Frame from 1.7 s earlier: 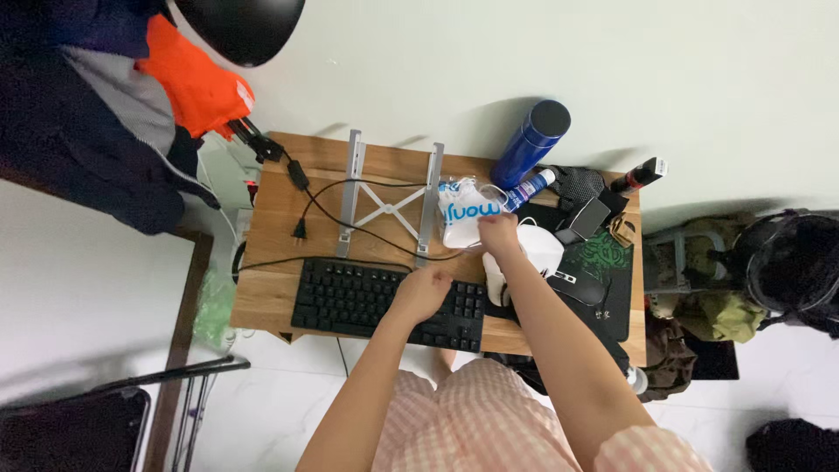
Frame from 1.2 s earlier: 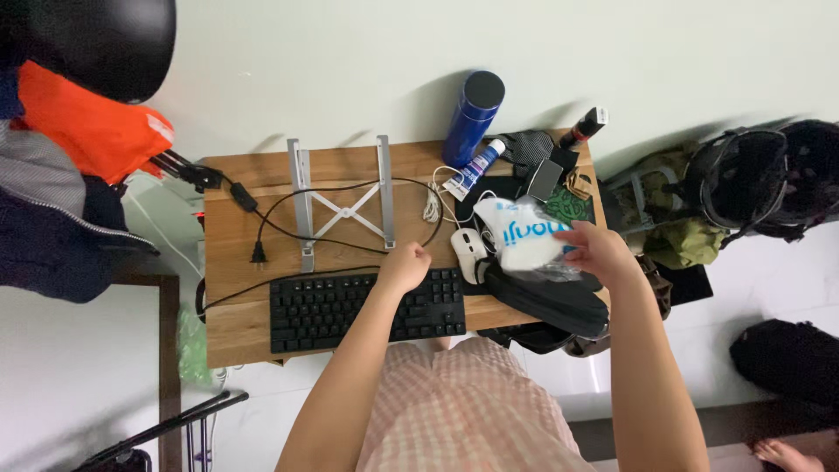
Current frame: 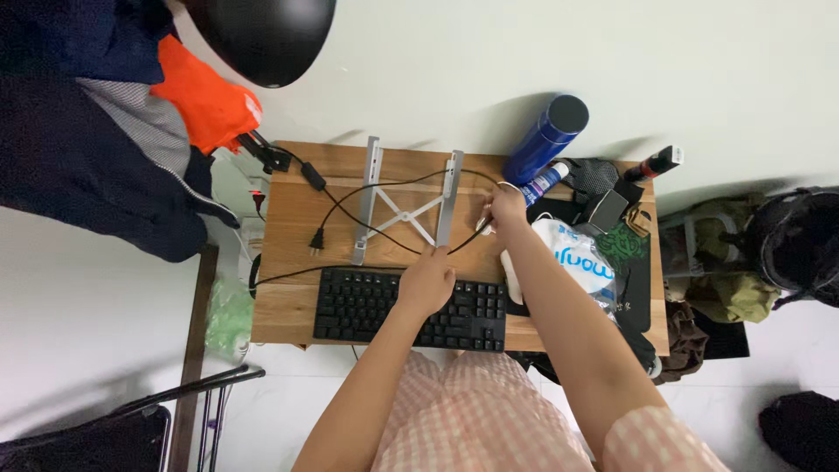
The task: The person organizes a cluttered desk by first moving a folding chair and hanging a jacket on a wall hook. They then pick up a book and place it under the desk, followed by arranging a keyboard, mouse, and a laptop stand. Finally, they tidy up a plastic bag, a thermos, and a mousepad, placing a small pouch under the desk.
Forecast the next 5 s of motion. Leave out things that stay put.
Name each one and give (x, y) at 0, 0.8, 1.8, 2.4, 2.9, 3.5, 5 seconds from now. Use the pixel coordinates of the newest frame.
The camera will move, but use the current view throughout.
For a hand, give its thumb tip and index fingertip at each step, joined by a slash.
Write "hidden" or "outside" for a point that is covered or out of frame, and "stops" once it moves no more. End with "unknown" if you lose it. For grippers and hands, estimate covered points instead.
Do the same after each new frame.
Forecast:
black lamp power cord: (400, 244) (377, 181) (339, 122) outside (181, 45) (237, 89) (237, 89)
silver folding laptop stand: (406, 214) (406, 214) (406, 214) (406, 214) (406, 214) (406, 214) (415, 191)
left hand: (452, 270)/(446, 249) (389, 257)/(354, 241) (325, 161)/(336, 167) outside (222, 95)/(221, 92) (371, 204)/(351, 189) (387, 191)/(378, 192)
right hand: (490, 186)/(487, 183) (434, 185)/(429, 191) (403, 104)/(385, 111) outside outside (472, 187)/(478, 186) (466, 207)/(470, 200)

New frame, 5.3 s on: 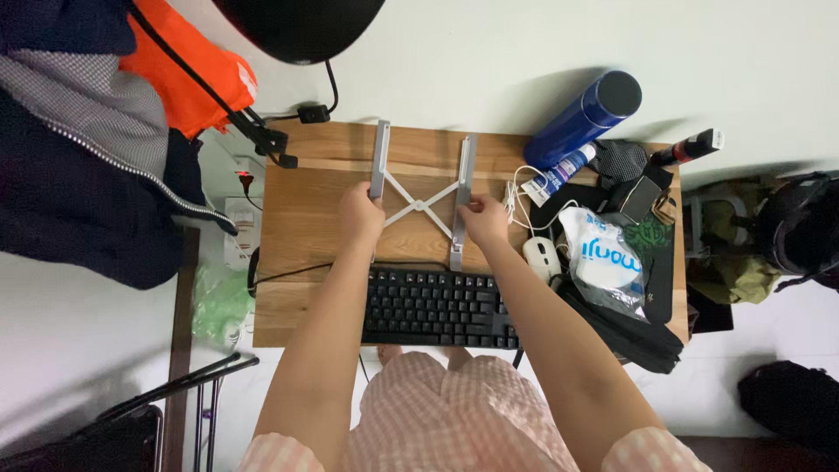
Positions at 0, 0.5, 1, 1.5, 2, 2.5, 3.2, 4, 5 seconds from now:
silver folding laptop stand: (419, 205) (420, 196) (438, 206) (430, 203) (410, 256) (453, 226) (438, 197) (438, 195) (440, 221)
black keyboard: (422, 308) (422, 308) (422, 308) (422, 308) (422, 308) (427, 303) (414, 328) stops
coiled black keyboard cable: (253, 271) (253, 271) (253, 271) (253, 271) (253, 271) (253, 271) (253, 271) (239, 300) (433, 268)
left hand: (380, 198)/(375, 189) (376, 189)/(368, 193) (394, 192)/(394, 201) (422, 198)/(429, 193) (413, 270)/(413, 253) (349, 271)/(332, 255) (331, 275)/(319, 259) (245, 304)/(229, 296) (407, 308)/(394, 316)
right hand: (463, 207)/(471, 198) (461, 202)/(466, 207) (478, 210)/(473, 215) (432, 225)/(425, 218) (426, 265)/(405, 232) (474, 256)/(487, 237) (451, 227)/(473, 199) (462, 229)/(473, 191) (415, 278)/(417, 277)

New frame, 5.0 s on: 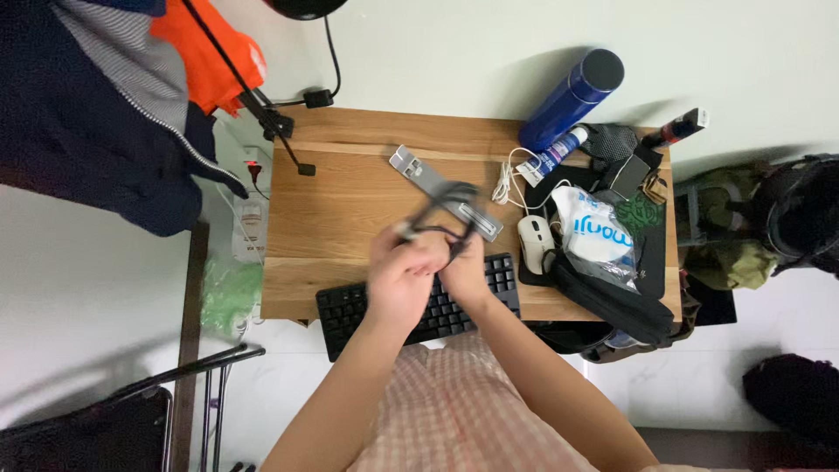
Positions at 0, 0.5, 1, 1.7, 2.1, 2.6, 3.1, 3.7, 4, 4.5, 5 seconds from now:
silver folding laptop stand: (444, 193) (444, 193) (444, 193) (449, 183) (441, 179) (448, 126) (449, 108) (449, 80) (454, 78) (475, 105) (455, 148)
black keyboard: (422, 312) (417, 302) (425, 289) (431, 284) (427, 269) (407, 221) (386, 148) (384, 139) (383, 130) (392, 140) (405, 120)
coiled black keyboard cable: (443, 220) (354, 107) stops
left hand: (419, 252)/(407, 261) (378, 329)/(386, 339) (388, 312)/(397, 318) (421, 299)/(417, 302) (415, 280)/(408, 280) (395, 239)/(381, 242) (378, 168)/(359, 188) (381, 167)/(387, 185) (382, 162)/(390, 181) (392, 179)/(384, 184) (395, 164)/(399, 180)
right hand: (424, 243)/(425, 242) (442, 289)/(442, 277) (449, 326)/(436, 256) (458, 218)/(471, 185) (459, 213)/(474, 182) (464, 165)/(472, 136) (468, 140)/(466, 104) (466, 102)/(463, 76) (481, 108)/(483, 81) (492, 143)/(500, 117) (482, 184)/(487, 156)

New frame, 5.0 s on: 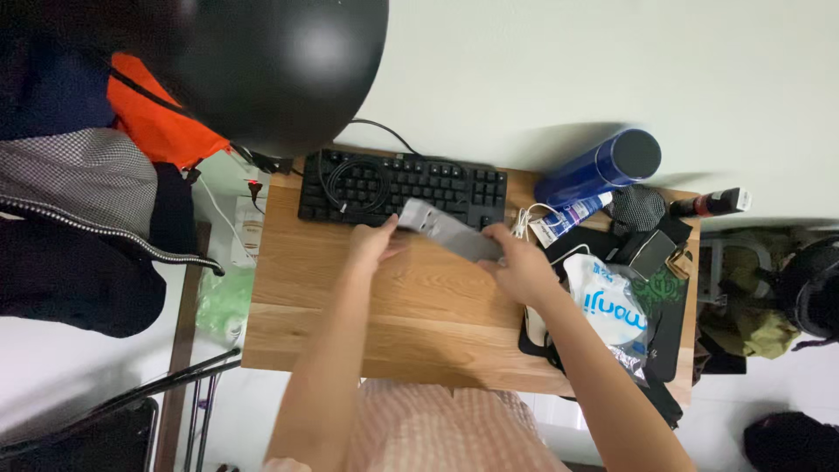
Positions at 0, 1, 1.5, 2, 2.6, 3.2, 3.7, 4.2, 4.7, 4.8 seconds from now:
silver folding laptop stand: (452, 233) (296, 278) (289, 261) (291, 262) (285, 271) stops
white wired mouse: (535, 326) (535, 326) (535, 326) (545, 311) (490, 288) (397, 249) (408, 172) (419, 182) stops
left hand: (394, 217)/(397, 232) (308, 322)/(294, 324) (307, 309)/(276, 309) (320, 298)/(284, 310) (465, 337)/(471, 256) (415, 258)/(418, 218) (377, 174)/(394, 169) (387, 222)/(362, 201) (445, 275)/(439, 243) (471, 288)/(472, 262)
right hand: (480, 267)/(487, 235) (325, 295)/(310, 277) (448, 316)/(439, 292) (518, 275)/(541, 260) (458, 287)/(463, 290) (405, 220)/(401, 199) (416, 204)/(430, 162) (453, 232)/(464, 195) (561, 333)/(624, 317) (581, 329)/(660, 330)

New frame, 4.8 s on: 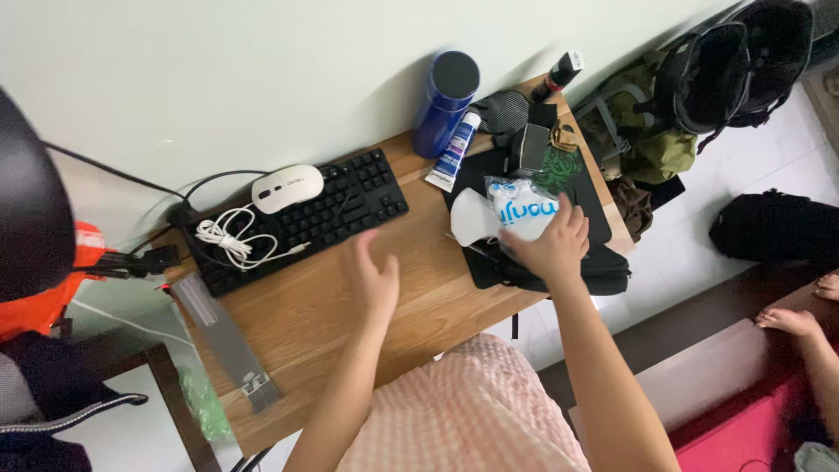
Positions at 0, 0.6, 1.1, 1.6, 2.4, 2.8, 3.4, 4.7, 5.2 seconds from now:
clear plastic mask bag with blue lettering: (526, 211) (518, 212) (424, 239) (385, 267) (401, 237) (401, 237) (392, 245) (399, 255) (427, 268)
white face mask: (473, 216) (473, 216) (473, 216) (449, 220) (447, 213) (472, 194) (459, 231) (434, 267) (431, 269)
left hand: (388, 256)/(374, 233) (458, 252)/(458, 245) (406, 259)/(392, 257) (365, 278)/(370, 275) (379, 196)/(367, 170) (377, 210)/(362, 199) (380, 237)/(386, 241) (422, 264)/(419, 276) (429, 263)/(427, 279)
right hand: (504, 233)/(564, 197) (547, 214)/(563, 205) (483, 243)/(474, 232) (450, 255)/(451, 210) (462, 214)/(458, 202) (486, 185)/(479, 180) (457, 221)/(448, 221) (412, 257)/(398, 241) (422, 250)/(406, 239)

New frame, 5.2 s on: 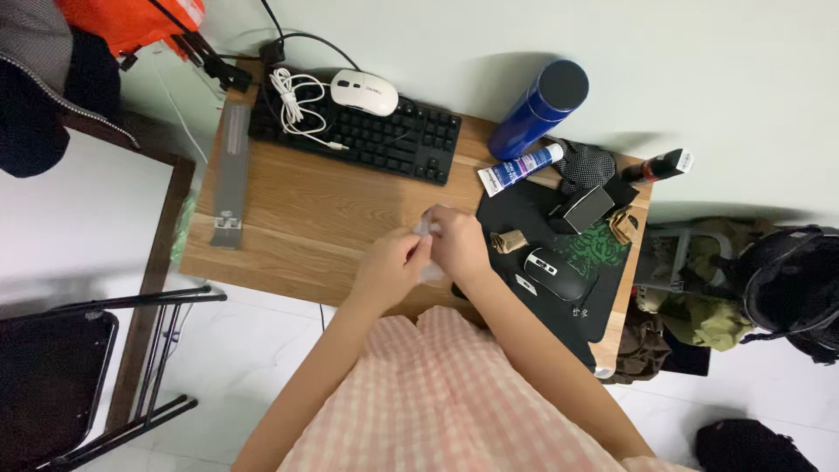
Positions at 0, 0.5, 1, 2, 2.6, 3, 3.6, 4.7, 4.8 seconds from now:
clear plastic mask bag with blue lettering: (426, 246) (418, 245) (420, 233) (393, 240) (423, 244) (436, 232) (435, 240) (426, 230) (426, 184)
white face mask: (430, 254) (425, 250) (418, 246) (397, 253) (420, 259) (435, 246) (434, 258) hidden hidden
left hand: (429, 240)/(418, 254) (425, 232)/(417, 246) (392, 203)/(388, 231) (361, 183)/(360, 217) (390, 215)/(419, 199) (408, 217)/(416, 213) (390, 200)/(402, 205) (392, 225)/(397, 214) (385, 207)/(390, 201)
right hand: (433, 231)/(427, 212) (430, 261)/(409, 247) (436, 276)/(436, 231) (425, 257)/(427, 209) (455, 194)/(455, 192) (478, 180)/(471, 179) (458, 212)/(452, 211) (452, 239)/(446, 225) (457, 215)/(453, 202)

